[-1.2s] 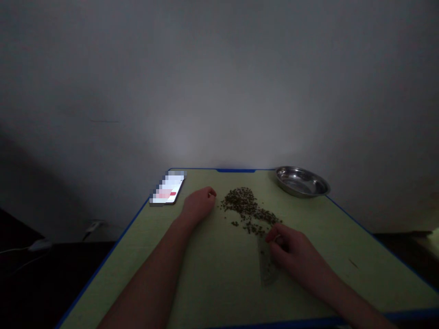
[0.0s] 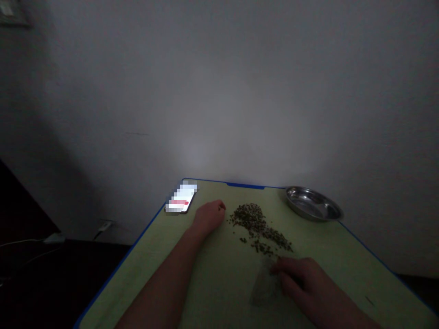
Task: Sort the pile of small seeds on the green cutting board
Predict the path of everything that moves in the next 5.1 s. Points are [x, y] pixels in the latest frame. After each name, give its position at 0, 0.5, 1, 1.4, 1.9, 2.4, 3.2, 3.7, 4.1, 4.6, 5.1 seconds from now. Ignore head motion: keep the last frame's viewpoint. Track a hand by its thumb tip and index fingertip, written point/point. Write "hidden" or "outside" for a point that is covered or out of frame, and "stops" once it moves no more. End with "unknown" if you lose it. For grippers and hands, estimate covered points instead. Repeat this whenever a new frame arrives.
clear plastic scraper card: [265, 283] [260, 281] [246, 261] [254, 237] [318, 252] [309, 263] [304, 262] [304, 270] [307, 267] stops
right hand: [282, 276]/[272, 282] [283, 285]/[272, 292] [266, 268]/[263, 276] [272, 243]/[266, 247] [307, 233]/[301, 227] [300, 249]/[293, 249] [296, 249]/[290, 249] [300, 256]/[293, 256] [301, 253]/[294, 253] [303, 251]/[296, 251] [299, 252]/[292, 252]

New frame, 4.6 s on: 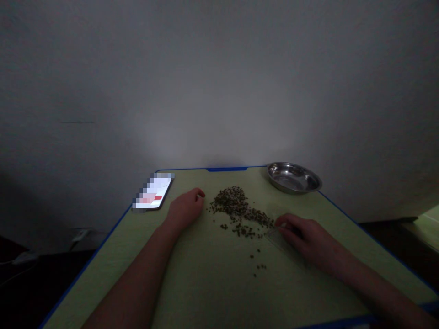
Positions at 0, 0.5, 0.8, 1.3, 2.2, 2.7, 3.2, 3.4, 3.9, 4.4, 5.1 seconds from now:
clear plastic scraper card: [287, 244] [283, 244] [282, 243] [280, 246] [270, 247] [259, 264] [255, 292] [257, 304] [259, 313] [261, 317] [251, 301]
right hand: [281, 229]/[276, 230] [277, 231]/[271, 231] [276, 230]/[270, 231] [274, 234]/[268, 235] [257, 235]/[254, 234] [248, 255]/[244, 254] [245, 280]/[240, 278] [245, 290]/[240, 287] [246, 298]/[242, 297] [247, 303]/[243, 304] [242, 292]/[237, 289]

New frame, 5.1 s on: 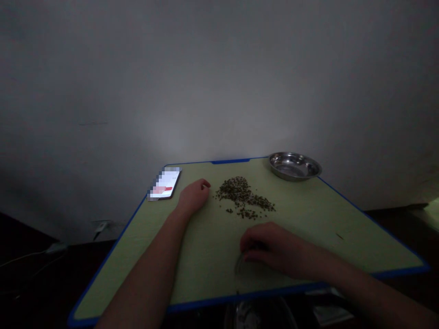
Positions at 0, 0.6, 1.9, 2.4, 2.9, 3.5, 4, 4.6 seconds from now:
clear plastic scraper card: [254, 266] [252, 278] [284, 198] [259, 200] [266, 203] [264, 207] [265, 199] [268, 196]
right hand: [246, 259]/[242, 258] [242, 269]/[237, 270] [278, 188]/[275, 189] [260, 190]/[254, 192] [263, 193]/[257, 195] [262, 197]/[257, 200] [266, 188]/[258, 188] [265, 186]/[259, 188]

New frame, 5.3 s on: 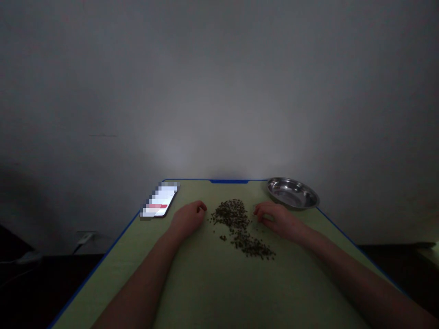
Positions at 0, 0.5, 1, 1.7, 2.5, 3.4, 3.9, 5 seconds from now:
clear plastic scraper card: [265, 225] [266, 226] [278, 231] [297, 238] [296, 240] [303, 249] [320, 255] [278, 293]

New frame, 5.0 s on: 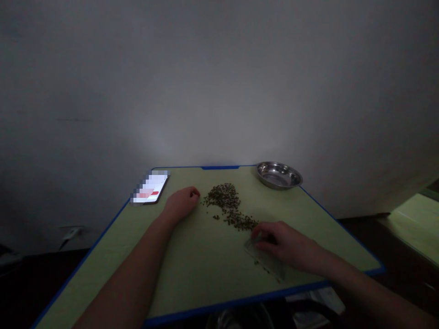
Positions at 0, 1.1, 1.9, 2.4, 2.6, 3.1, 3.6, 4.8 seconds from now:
clear plastic scraper card: [265, 258] [249, 275] [248, 285] [264, 222] [255, 234] [237, 211] [233, 200] [238, 196]
pile of small seeds: [227, 203] [227, 203] [227, 203] [227, 203] [226, 204] [221, 201] [217, 201] [220, 199]
right hand: [259, 246]/[253, 242] [243, 267]/[235, 262] [240, 283]/[229, 281] [261, 217]/[249, 211] [254, 228]/[245, 230] [233, 207]/[228, 208] [229, 193]/[224, 194] [236, 189]/[229, 189]

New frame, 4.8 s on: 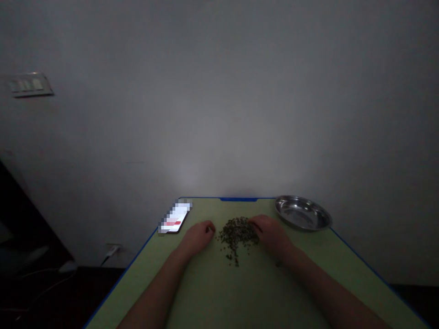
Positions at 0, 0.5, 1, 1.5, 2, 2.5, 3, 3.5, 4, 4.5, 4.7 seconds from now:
clear plastic scraper card: [256, 233] [250, 238] [244, 235] [251, 234] [249, 236] [241, 233] [255, 245] [259, 248] [280, 240] [293, 250] [296, 252]
pile of small seeds: [238, 234] [237, 236] [235, 235] [237, 235] [237, 235] [236, 237] [239, 237] [240, 237] [246, 240] stops
right hand: [253, 224]/[246, 223] [251, 233]/[244, 233] [249, 229]/[241, 231] [254, 228]/[247, 230] [252, 230]/[246, 232] [242, 226]/[237, 230] [258, 240]/[252, 244] [260, 244]/[254, 247] [274, 233]/[270, 231] [284, 246]/[282, 244] [288, 249]/[287, 248]

